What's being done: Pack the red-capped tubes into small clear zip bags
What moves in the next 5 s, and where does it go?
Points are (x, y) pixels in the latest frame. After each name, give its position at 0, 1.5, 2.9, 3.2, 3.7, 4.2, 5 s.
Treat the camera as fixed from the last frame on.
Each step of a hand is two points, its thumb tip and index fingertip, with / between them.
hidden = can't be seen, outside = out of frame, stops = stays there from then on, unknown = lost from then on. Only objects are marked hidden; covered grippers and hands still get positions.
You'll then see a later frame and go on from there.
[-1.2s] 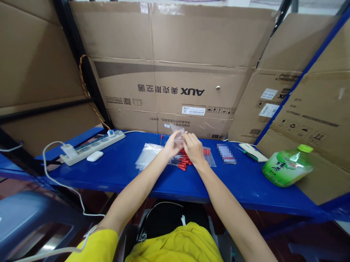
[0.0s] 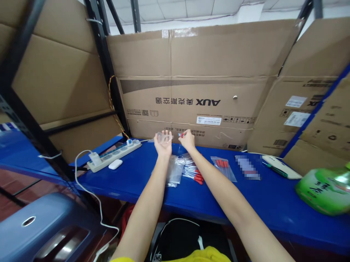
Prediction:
small clear zip bag: (164, 138) (186, 142) (179, 140) (184, 142) (188, 141) (186, 144) (179, 141)
red-capped tube: (180, 138) (188, 146) hidden hidden hidden hidden hidden
red-capped tube: hidden hidden (197, 146) (190, 147) (190, 145) (188, 147) hidden
left hand: (157, 134)/(160, 133) (187, 140)/(188, 137) (176, 137)/(177, 136) (187, 141)/(186, 138) (192, 145)/(195, 138) (191, 145)/(188, 139) (180, 142)/(178, 137)
right hand: (181, 139)/(183, 133) (192, 152)/(188, 149) (202, 147)/(203, 147) (197, 151)/(194, 147) (197, 149)/(196, 149) (197, 151)/(194, 148) (202, 158)/(202, 154)

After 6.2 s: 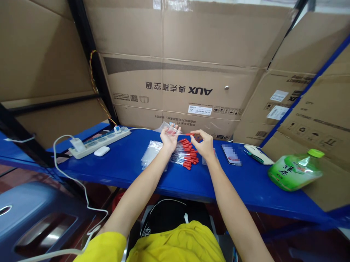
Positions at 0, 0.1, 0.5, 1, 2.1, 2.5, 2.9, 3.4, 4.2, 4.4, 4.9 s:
small clear zip bag: (169, 130) (169, 129) (176, 129) (178, 130) (166, 129) (171, 130) (176, 129) (178, 130) (169, 130) (166, 130) (172, 130)
red-capped tube: hidden hidden hidden hidden (192, 131) (181, 135) (179, 135) (180, 135) hidden hidden hidden
red-capped tube: hidden hidden hidden hidden hidden hidden hidden hidden (188, 152) (190, 134) (186, 136)
left hand: (169, 128)/(169, 124) (170, 129)/(169, 125) (180, 131)/(184, 126) (183, 134)/(188, 127) (166, 128)/(165, 125) (173, 129)/(172, 126) (181, 132)/(185, 126) (183, 134)/(187, 127) (168, 129)/(169, 124) (167, 129)/(167, 123) (173, 130)/(172, 124)
right hand: (191, 137)/(190, 135) (190, 137)/(189, 135) (183, 140)/(182, 138) (184, 138)/(184, 139) (199, 134)/(199, 134) (185, 139)/(184, 136) (183, 139)/(182, 138) (183, 139)/(187, 143) (193, 151)/(194, 152) (198, 137)/(198, 139) (191, 138)/(191, 139)

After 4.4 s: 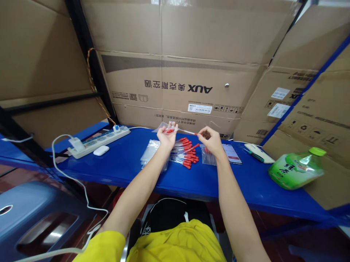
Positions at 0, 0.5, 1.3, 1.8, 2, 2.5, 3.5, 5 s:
small clear zip bag: (166, 129) (172, 129) (176, 129) (177, 130) (178, 129) (178, 131) (180, 132) (184, 133)
red-capped tube: (190, 132) (186, 135) (184, 133) (182, 132) (182, 133) (182, 133) hidden hidden
left hand: (167, 128)/(167, 122) (173, 129)/(172, 123) (181, 131)/(185, 123) (182, 132)/(187, 122) (182, 132)/(186, 122) (180, 132)/(184, 123) (182, 132)/(187, 126) (189, 132)/(190, 125)
right hand: (198, 136)/(198, 138) (191, 137)/(191, 138) (189, 135)/(191, 136) (190, 133)/(192, 129) (189, 133)/(190, 132) (187, 136)/(190, 135) (190, 134)/(192, 135) (193, 133)/(195, 135)

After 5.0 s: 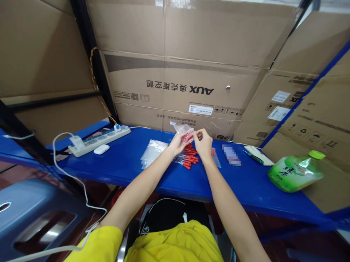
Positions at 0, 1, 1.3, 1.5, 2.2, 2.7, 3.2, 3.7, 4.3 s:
small clear zip bag: (184, 133) (189, 133) (199, 139) (195, 140) (188, 139) stops
left hand: (189, 132)/(191, 126) (183, 127)/(190, 137) (188, 127)/(188, 132) (190, 128)/(189, 130) (189, 126)/(188, 129) (193, 130)/(192, 132) (194, 131)/(192, 132) (189, 126)/(189, 130) (191, 128)/(191, 131)
right hand: (194, 134)/(195, 136) (201, 129)/(200, 129) (207, 126)/(207, 128) (203, 128)/(203, 128) (194, 131)/(195, 131) stops

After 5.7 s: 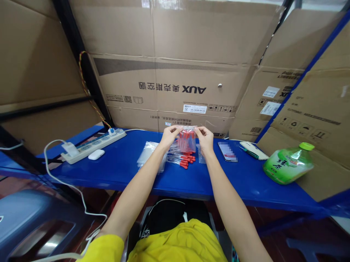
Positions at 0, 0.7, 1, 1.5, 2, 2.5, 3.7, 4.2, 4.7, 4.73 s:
small clear zip bag: (187, 139) (207, 143) (206, 151) (210, 154) stops
small clear zip bag: hidden (154, 156) (154, 156) (155, 154) (156, 155) (159, 149) (185, 131) stops
left hand: (184, 128)/(182, 131) (172, 125)/(171, 129) (158, 139)/(154, 136) (153, 145)/(150, 141) (152, 147)/(152, 142) (154, 125)/(155, 127) (181, 133)/(181, 137) (183, 136)/(181, 140) (179, 133)/(177, 138) (179, 134)/(177, 138)
right hand: (195, 128)/(195, 131) (210, 131)/(208, 134) (210, 142)/(210, 142) (196, 134)/(193, 134) (165, 152)/(167, 150) (171, 142)/(172, 143) (182, 137)/(181, 139) (183, 136)/(184, 137) (189, 137)/(190, 138) (190, 137)/(191, 138)

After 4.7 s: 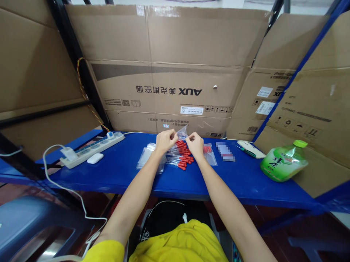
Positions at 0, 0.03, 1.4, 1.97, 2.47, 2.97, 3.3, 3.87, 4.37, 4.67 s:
small clear zip bag: (182, 134) (182, 134) (170, 133) (172, 135) (172, 135) (164, 136) (162, 134) (156, 134) (164, 134) (167, 136)
red-capped tube: hidden hidden hidden hidden hidden hidden (185, 152) (180, 137) (171, 137) (171, 137)
left hand: (177, 135)/(176, 139) (177, 135)/(176, 139) (170, 127)/(173, 125) (170, 127)/(173, 128) (171, 127)/(173, 127) (160, 126)/(165, 127) (157, 126)/(162, 127) (149, 126)/(155, 127) (165, 128)/(168, 128) (167, 129)/(170, 128)
right hand: (188, 138)/(189, 139) (188, 138)/(189, 139) (178, 141)/(182, 130) (183, 139)/(182, 134) (183, 140)/(184, 135) unknown

